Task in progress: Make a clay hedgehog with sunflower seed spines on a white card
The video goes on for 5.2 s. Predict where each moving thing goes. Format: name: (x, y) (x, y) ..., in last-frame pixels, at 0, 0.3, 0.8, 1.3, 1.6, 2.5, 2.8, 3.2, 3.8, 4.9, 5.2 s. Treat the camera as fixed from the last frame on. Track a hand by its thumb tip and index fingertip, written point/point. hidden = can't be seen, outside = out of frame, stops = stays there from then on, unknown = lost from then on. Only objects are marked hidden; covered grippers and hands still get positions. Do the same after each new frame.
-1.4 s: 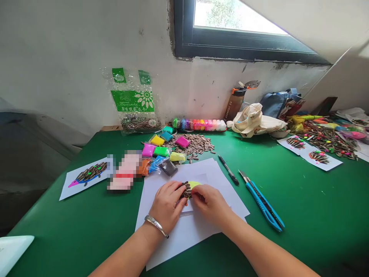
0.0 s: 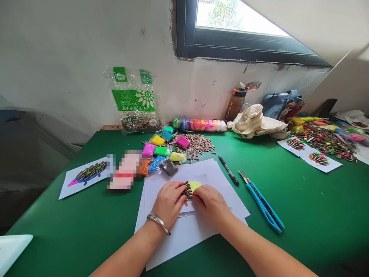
striped sunflower seed: hidden hidden hidden hidden hidden hidden hidden (196, 158) (199, 163) (190, 182) (190, 183)
left hand: (183, 194)/(188, 187) (183, 194)/(188, 187) (184, 195)/(188, 186) (175, 192)/(182, 187) (176, 195)/(183, 191) (177, 196)/(182, 191) (172, 190)/(178, 186) (171, 188)/(177, 185) (172, 190)/(178, 186) (188, 204)/(190, 186) (188, 205)/(189, 185)
right hand: (199, 196)/(196, 201) (198, 195)/(196, 202) (198, 194)/(196, 199) (200, 192)/(195, 195) (197, 188)/(192, 194) (200, 159)/(196, 161) (197, 159)/(194, 161) (199, 161)/(195, 162) (202, 164)/(198, 166) (196, 181)/(189, 181) (195, 180)/(190, 183)

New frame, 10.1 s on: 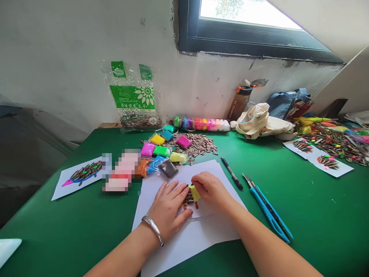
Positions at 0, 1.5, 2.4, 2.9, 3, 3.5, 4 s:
striped sunflower seed: hidden hidden hidden (187, 159) (187, 159) (187, 159) (192, 187)
left hand: (188, 209)/(190, 189) (188, 209)/(190, 190) (187, 211)/(190, 190) (187, 212)/(190, 190) (187, 212)/(190, 190) (182, 201)/(183, 187) (187, 208)/(187, 187)
right hand: (197, 183)/(192, 186) (197, 184)/(194, 186) (197, 165)/(191, 166) (192, 166)/(189, 168) (191, 167)/(189, 168) (194, 165)/(190, 166) (199, 188)/(195, 189)

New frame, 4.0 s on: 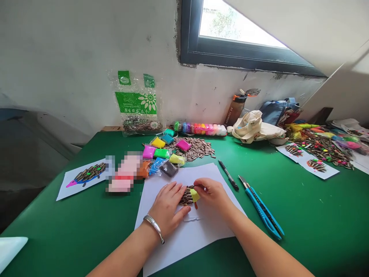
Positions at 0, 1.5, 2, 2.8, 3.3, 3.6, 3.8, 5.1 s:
striped sunflower seed: hidden hidden hidden hidden hidden (196, 160) (200, 171) (191, 191)
right hand: (198, 188)/(194, 190) (194, 191)/(194, 195) (197, 189)/(196, 194) (201, 170)/(197, 172) (196, 161)/(193, 165) (200, 163)/(196, 166) (203, 170)/(198, 170) (195, 192)/(194, 202)

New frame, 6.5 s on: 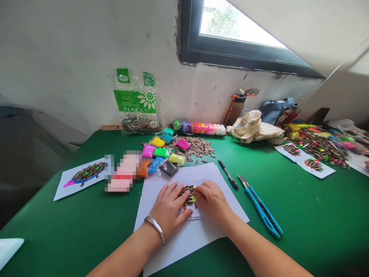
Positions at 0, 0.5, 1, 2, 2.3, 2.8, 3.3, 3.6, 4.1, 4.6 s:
striped sunflower seed: hidden hidden hidden hidden hidden hidden hidden (181, 157) (200, 183) (194, 192)
right hand: (197, 192)/(198, 201) (198, 192)/(197, 199) (198, 192)/(194, 192) (201, 161)/(199, 162) (203, 163)/(201, 166) (189, 160)/(189, 163) (185, 160)/(185, 162) (185, 163)/(182, 161) (205, 181)/(200, 182) (201, 192)/(196, 195)

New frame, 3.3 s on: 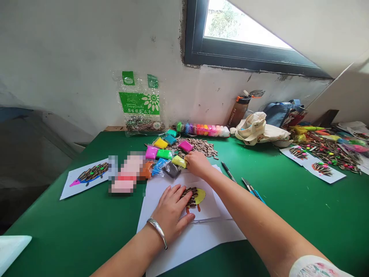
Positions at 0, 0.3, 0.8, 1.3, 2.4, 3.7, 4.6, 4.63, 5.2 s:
striped sunflower seed: hidden (184, 159) (203, 185) (198, 195) (196, 197) (196, 198) hidden hidden hidden
striped sunflower seed: (212, 166) (212, 166) (212, 166) (212, 166) (212, 166) (212, 166) (210, 168) (210, 169) (207, 197)
right hand: (189, 162)/(188, 163) (188, 164)/(185, 163) (208, 183)/(204, 184) (204, 194)/(200, 198) (202, 197)/(197, 199) (201, 198)/(200, 204) (214, 171)/(209, 173) (214, 172)/(210, 173) (208, 189)/(204, 190)

